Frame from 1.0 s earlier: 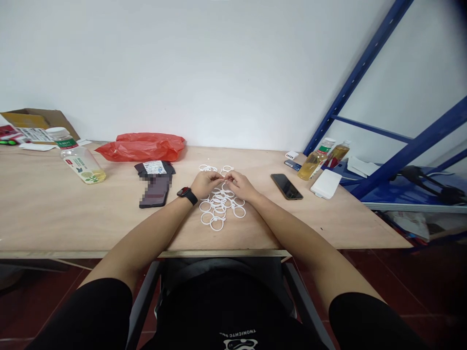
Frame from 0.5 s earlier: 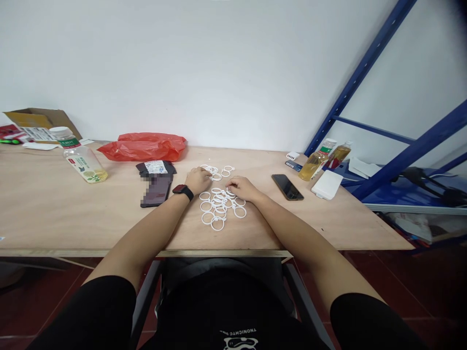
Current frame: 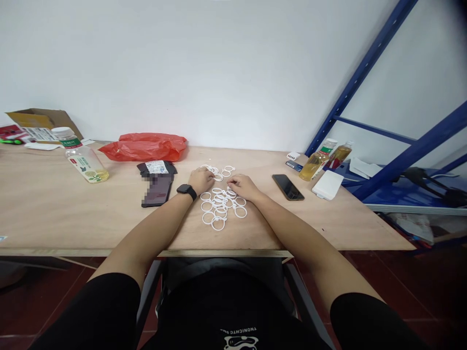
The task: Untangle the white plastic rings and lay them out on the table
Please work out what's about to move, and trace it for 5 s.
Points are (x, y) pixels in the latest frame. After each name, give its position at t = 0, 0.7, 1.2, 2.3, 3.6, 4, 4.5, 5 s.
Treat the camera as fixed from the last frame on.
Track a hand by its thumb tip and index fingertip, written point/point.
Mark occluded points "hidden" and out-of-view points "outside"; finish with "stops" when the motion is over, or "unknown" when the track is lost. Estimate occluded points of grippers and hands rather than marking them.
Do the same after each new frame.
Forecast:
white plastic ring: (217, 177) (218, 179) (222, 180) (223, 178) (228, 175) (224, 182) (227, 178) (228, 181)
left hand: (213, 179)/(214, 178) (212, 181)/(213, 180) (215, 181)/(216, 180) (221, 178)/(222, 175) (228, 176)/(227, 177) (218, 181)/(218, 177) (225, 180)/(225, 178) (228, 180)/(229, 179)
right hand: (230, 184)/(227, 185) (230, 184)/(226, 185) (227, 186)/(221, 182) (226, 181)/(224, 182) (229, 177)/(227, 174) (234, 181)/(235, 184) (231, 178)/(229, 174) (231, 179)/(227, 180)

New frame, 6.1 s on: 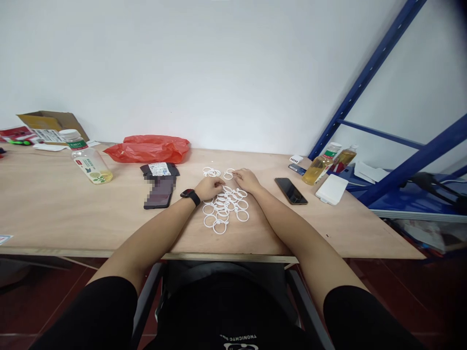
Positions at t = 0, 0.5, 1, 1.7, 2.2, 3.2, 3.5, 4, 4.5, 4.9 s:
white plastic ring: (228, 176) (227, 179) (224, 184) (223, 179) (225, 181) (230, 187) hidden hidden hidden hidden
white plastic ring: (231, 171) (231, 171) (231, 171) hidden hidden (232, 177) (225, 177) stops
left hand: (220, 187)/(224, 186) (219, 181)/(221, 178) (219, 184)/(221, 181) (224, 180)/(224, 182) (224, 179)/(224, 183) (223, 185)/(224, 184) (223, 183)/(223, 174) (224, 182)/(224, 181) (222, 178)/(224, 177) (222, 176)/(223, 176)
right hand: (235, 176)/(231, 173) (232, 181)/(230, 182) (227, 184)/(227, 181) (224, 179)/(221, 179) (224, 178)/(223, 180) (237, 177)/(235, 175) (230, 177)/(225, 173) (224, 179)/(221, 174) stops

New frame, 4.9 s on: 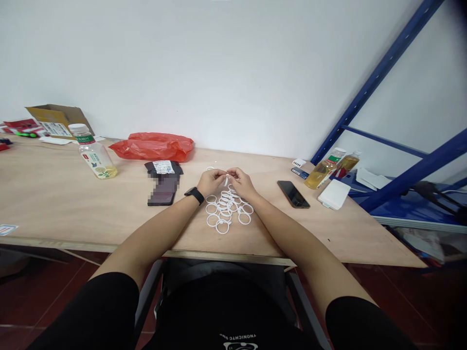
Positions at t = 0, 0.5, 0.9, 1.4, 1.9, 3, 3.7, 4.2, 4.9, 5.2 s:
white plastic ring: hidden (213, 175) (215, 175) (216, 170) (223, 177) (229, 178) hidden hidden hidden hidden
white plastic ring: hidden hidden hidden hidden hidden (216, 176) (216, 175) (221, 177) (233, 177) (232, 178)
left hand: (226, 176)/(227, 176) (208, 174)/(211, 171) (215, 181)/(214, 179) (216, 173)/(215, 173) (224, 179)/(223, 179) (216, 176)/(216, 177) (212, 179)/(212, 179) (219, 174)/(220, 176) (230, 183)/(230, 179) (231, 181)/(233, 178)
right hand: (228, 177)/(226, 175) (230, 179)/(227, 179) (230, 181)/(227, 181) (230, 180)/(226, 175) (226, 179)/(223, 178) (230, 181)/(228, 180) (222, 190)/(219, 189) (228, 182)/(225, 174) (235, 175)/(231, 169) (233, 178)/(227, 172)

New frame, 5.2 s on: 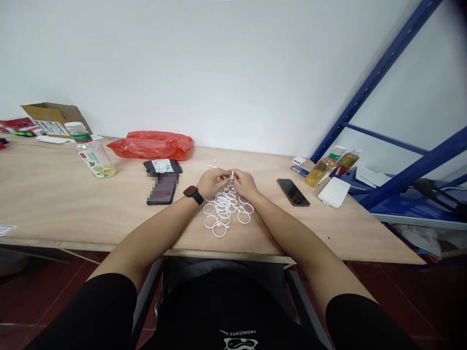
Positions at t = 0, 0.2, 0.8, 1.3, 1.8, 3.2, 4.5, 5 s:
white plastic ring: hidden hidden hidden hidden (217, 175) (220, 180) (225, 177) (227, 178)
left hand: (231, 179)/(232, 177) (229, 178)/(231, 178) (227, 175)/(228, 176) (224, 173)/(225, 173) (216, 180)/(217, 177) (214, 179)/(218, 178) (223, 178)/(224, 179) (226, 176)/(226, 177)
right hand: (232, 176)/(226, 171) (231, 175)/(226, 168) (228, 176)/(227, 177) (230, 174)/(228, 174) (229, 183)/(231, 186) (225, 186)/(223, 186) (226, 178)/(225, 177) (228, 177)/(227, 176)

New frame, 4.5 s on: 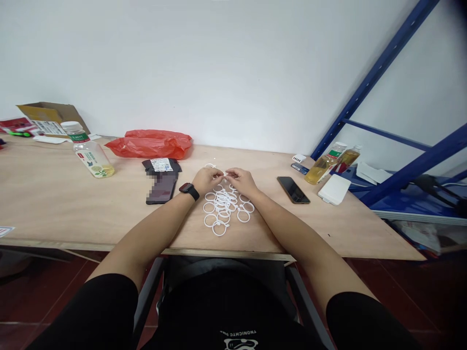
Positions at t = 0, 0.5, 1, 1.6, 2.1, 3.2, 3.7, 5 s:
white plastic ring: (210, 166) (210, 166) (210, 166) hidden hidden (211, 170) (226, 173) (226, 177)
left hand: (223, 177)/(224, 177) (225, 174)/(226, 175) (216, 179)/(214, 177) (224, 180)/(224, 179) (226, 176)/(225, 174) (217, 177)/(215, 172) (224, 176)/(225, 175) (225, 176)/(225, 176)

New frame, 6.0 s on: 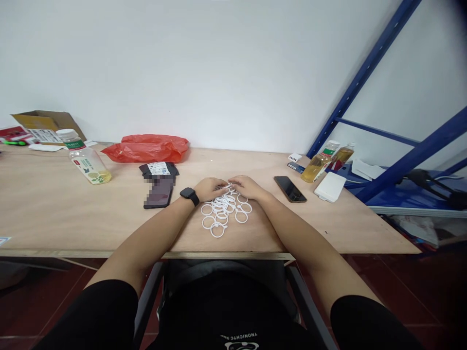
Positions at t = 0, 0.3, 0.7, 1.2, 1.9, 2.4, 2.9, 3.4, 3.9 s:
white plastic ring: hidden hidden hidden hidden (228, 188) (233, 183) (239, 180) (242, 179) (243, 172)
white plastic ring: hidden hidden hidden hidden hidden (218, 183) (214, 180) (211, 180) (210, 174)
left hand: (227, 190)/(228, 186) (225, 189)/(226, 187) (219, 177)/(222, 176) (221, 184)/(223, 182) (223, 186)/(225, 184) (217, 178)/(221, 175) (211, 175)/(215, 175) (207, 174)/(211, 177) (208, 175)/(211, 172)
right hand: (232, 184)/(227, 181) (232, 184)/(226, 183) (232, 184)/(231, 184) (230, 184)/(228, 183) (232, 186)/(230, 185) (232, 180)/(229, 175) (241, 177)/(238, 172) (244, 176)/(241, 174) (250, 173)/(247, 171)

